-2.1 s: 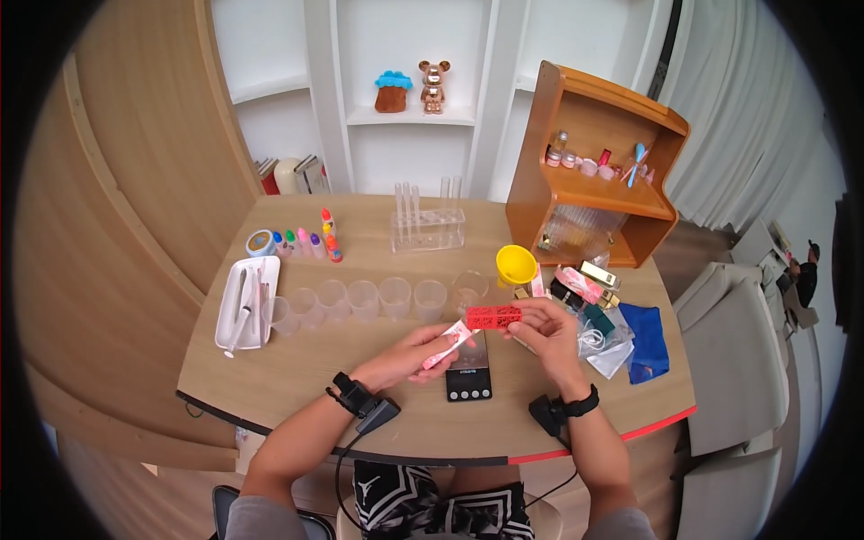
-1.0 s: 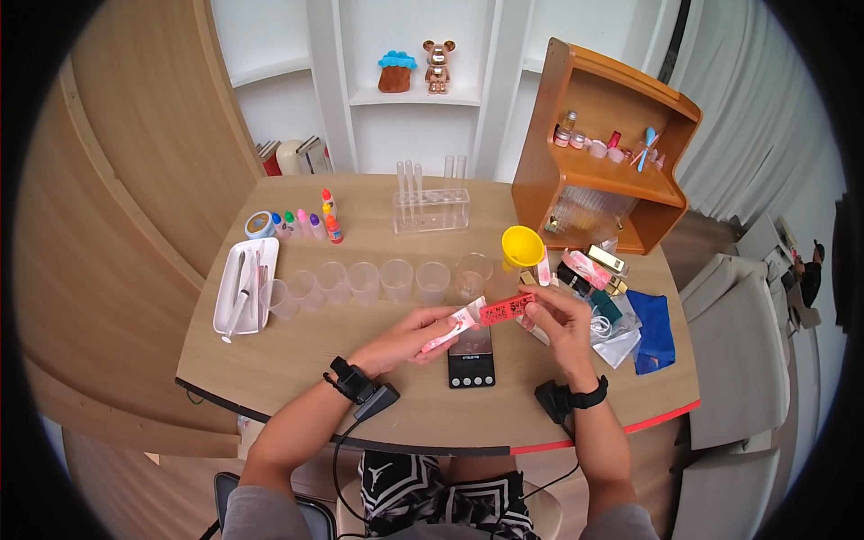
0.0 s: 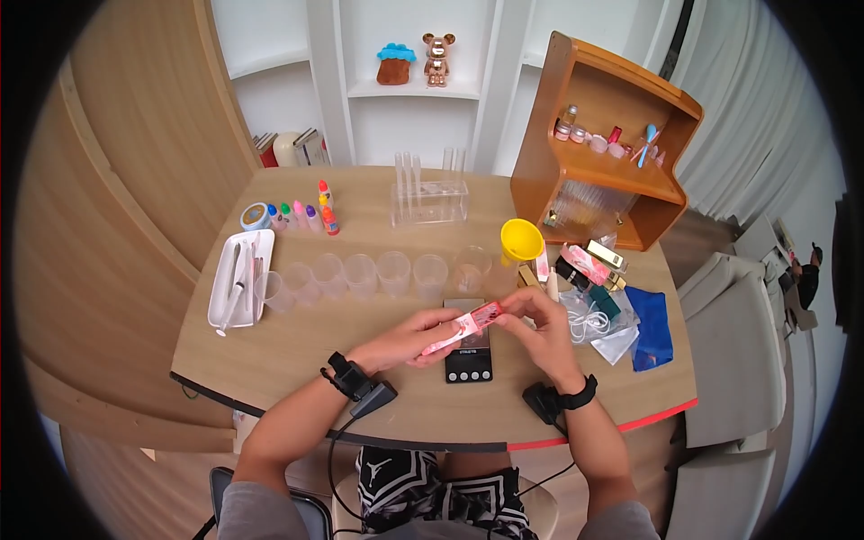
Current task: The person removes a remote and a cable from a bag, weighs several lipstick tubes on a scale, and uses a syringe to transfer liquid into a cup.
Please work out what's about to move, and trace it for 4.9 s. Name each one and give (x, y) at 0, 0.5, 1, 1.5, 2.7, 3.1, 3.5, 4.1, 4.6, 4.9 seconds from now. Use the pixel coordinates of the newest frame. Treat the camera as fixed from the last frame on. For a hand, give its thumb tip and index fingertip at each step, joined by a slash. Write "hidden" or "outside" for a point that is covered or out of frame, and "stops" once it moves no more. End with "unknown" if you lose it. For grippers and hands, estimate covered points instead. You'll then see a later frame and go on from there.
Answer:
pink lipstick box: (448, 335) (450, 332) (450, 340) (454, 339) (460, 331) (460, 341) (458, 342) (458, 343) (461, 341) (469, 340)
left hand: (460, 325)/(473, 333) (459, 321)/(477, 330) (461, 326)/(473, 338) (463, 327)/(477, 333) (461, 325)/(481, 314) (460, 330)/(478, 331) (461, 329)/(474, 337) (458, 331)/(476, 333) (462, 327)/(480, 325) (464, 331)/(483, 327)
right hand: (500, 321)/(497, 302) (492, 326)/(485, 302) (487, 333)/(481, 315) (485, 332)/(473, 316) (493, 320)/(481, 301) (494, 324)/(478, 316) (489, 324)/(473, 317) (489, 321)/(474, 321) (491, 323)/(498, 321) (490, 339)/(503, 326)

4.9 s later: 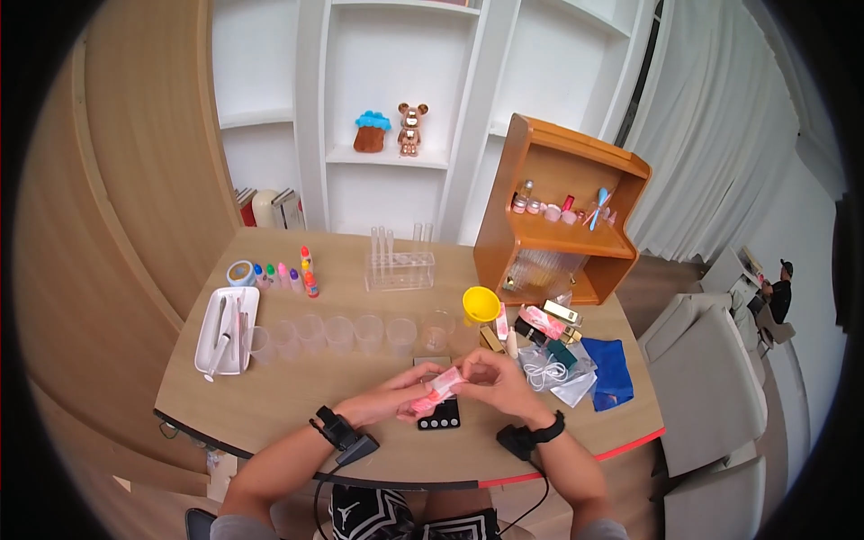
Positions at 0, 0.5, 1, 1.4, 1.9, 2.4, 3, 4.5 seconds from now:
pink lipstick box: (437, 390) (545, 203) (530, 204) stops
pink lipstick box: (502, 323) (502, 323) (502, 323) (502, 323) (502, 323) (507, 337) (514, 359) (426, 382)
left hand: (433, 382)/(449, 379) (430, 383)/(440, 391) (430, 387)/(439, 394) (431, 385)/(439, 393) (430, 385)/(437, 392) (428, 382)/(435, 387) (427, 380)/(434, 383) (425, 378)/(442, 375)
right hand: (456, 388)/(466, 377) (556, 191)/(562, 183) (546, 192)/(543, 189) (542, 195)/(542, 187) (554, 267)/(554, 261) (499, 326)/(511, 315) (527, 362)/(521, 341) (551, 330)/(551, 323)

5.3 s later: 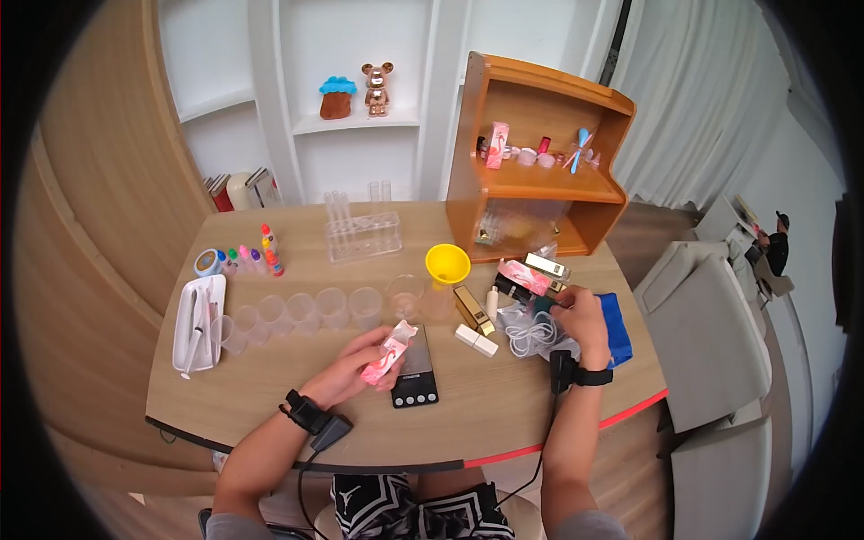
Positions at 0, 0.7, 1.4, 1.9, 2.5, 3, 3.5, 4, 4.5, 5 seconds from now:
pink lipstick box: (386, 355) (388, 373) (391, 369) (387, 364) (393, 368) (395, 369) (399, 371) (397, 378) (396, 387) (389, 367)
dark green lipstick: (545, 305) (428, 342) (432, 340) hidden hidden hidden hidden hidden hidden hidden
left hand: (387, 349)/(406, 343) (398, 358)/(413, 360) (404, 367)/(413, 365) (400, 357)/(411, 350) (403, 357)/(418, 353) (405, 360)/(420, 357) (401, 360)/(421, 362) (402, 364)/(416, 380) (407, 377)/(416, 387) (398, 376)/(410, 358)
right hand: (557, 311)/(563, 298) (450, 336)/(438, 319) (451, 335)/(446, 316) (425, 358)/(414, 345) (417, 363)/(404, 342) (420, 353)/(407, 340) (424, 354)/(411, 336) (422, 361)/(406, 357) (418, 375)/(403, 365) (446, 334)/(432, 336)

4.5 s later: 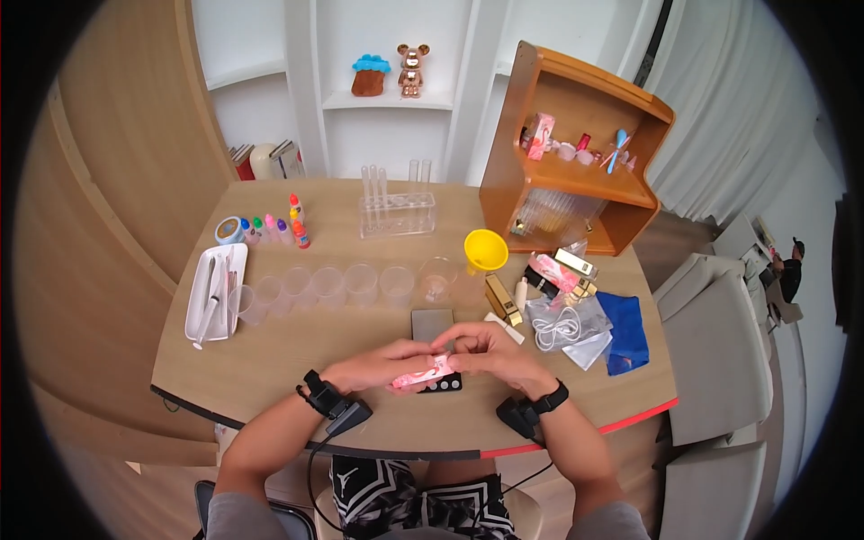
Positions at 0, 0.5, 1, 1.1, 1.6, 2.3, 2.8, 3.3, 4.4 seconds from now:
pink lipstick box: (423, 373) (419, 351) (588, 175) (584, 152) (565, 139) (547, 141) (554, 144) stops
pink lipstick box: (553, 273) (553, 273) (553, 273) (553, 273) (553, 273) (553, 273) (553, 273) (561, 276) (458, 338)
left hand: (436, 363)/(443, 374) (432, 362)/(445, 343) (601, 173)/(601, 150) (592, 150)/(588, 128) (572, 134)/(568, 114) (554, 133)/(552, 115) (565, 132)/(567, 113) (510, 300)/(512, 301) (449, 343)/(460, 309)
right hand: (448, 362)/(433, 350) (482, 322)/(466, 323) (491, 314)/(479, 319) (491, 313)/(479, 318) (486, 312)/(474, 316) (483, 315)/(472, 320) (482, 317)/(472, 320) (546, 282)/(547, 264) (463, 352)/(466, 343)

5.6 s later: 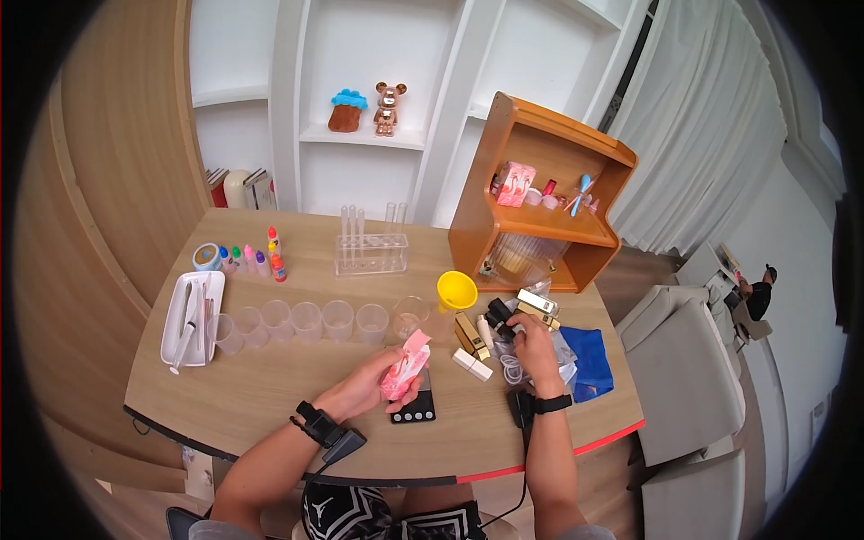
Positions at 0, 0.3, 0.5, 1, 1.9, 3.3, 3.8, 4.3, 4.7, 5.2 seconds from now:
pink lipstick box: (404, 370) (403, 369) (404, 369) (404, 368) (410, 380) stops
black rectangular lipstick: (501, 310) (501, 310) (501, 310) (505, 316) (463, 354) (460, 350) (462, 357) (453, 359) (438, 359) hidden
left hand: (402, 346)/(425, 367) (402, 349)/(424, 368) (402, 348)/(422, 369) (402, 349)/(423, 369) (411, 357)/(436, 382) (413, 358)/(432, 369) (418, 360)/(429, 372) (420, 365)/(430, 372) (426, 380)/(423, 375) (419, 362)/(433, 376)
right hand: (521, 337)/(512, 320) (517, 334)/(510, 321) (517, 334)/(513, 320) (515, 330)/(510, 321) (481, 356)/(491, 350) (474, 364)/(472, 360) (477, 367)/(476, 363) (468, 361)/(467, 332) (452, 372)/(446, 354) (448, 368)/(441, 347)

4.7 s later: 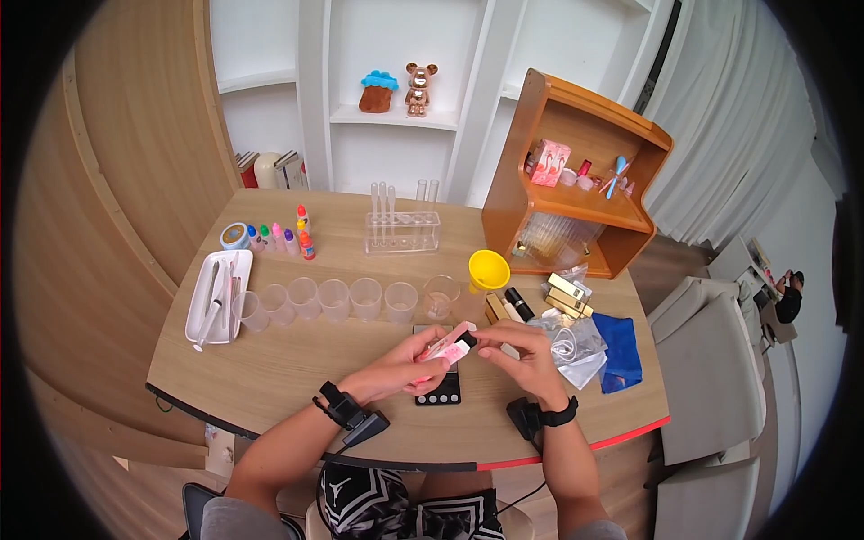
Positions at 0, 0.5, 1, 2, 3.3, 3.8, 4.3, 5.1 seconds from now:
pink lipstick box: (443, 355) (442, 359) (443, 354) (445, 356) (442, 370) (442, 375) (441, 376) (467, 361)
left hand: (453, 362)/(450, 356) (446, 343)/(461, 358) (452, 362)/(466, 353) (458, 369)/(463, 356) (453, 359)/(469, 365) (452, 359)/(470, 376) (452, 361)/(459, 384) (453, 365)/(467, 368)
right hand: (480, 355)/(475, 335) (476, 351)/(470, 328) (468, 354)/(462, 320) (470, 348)/(462, 332) (469, 349)/(457, 336) (471, 354)/(453, 349) (465, 363)/(452, 353) (488, 358)/(498, 347)

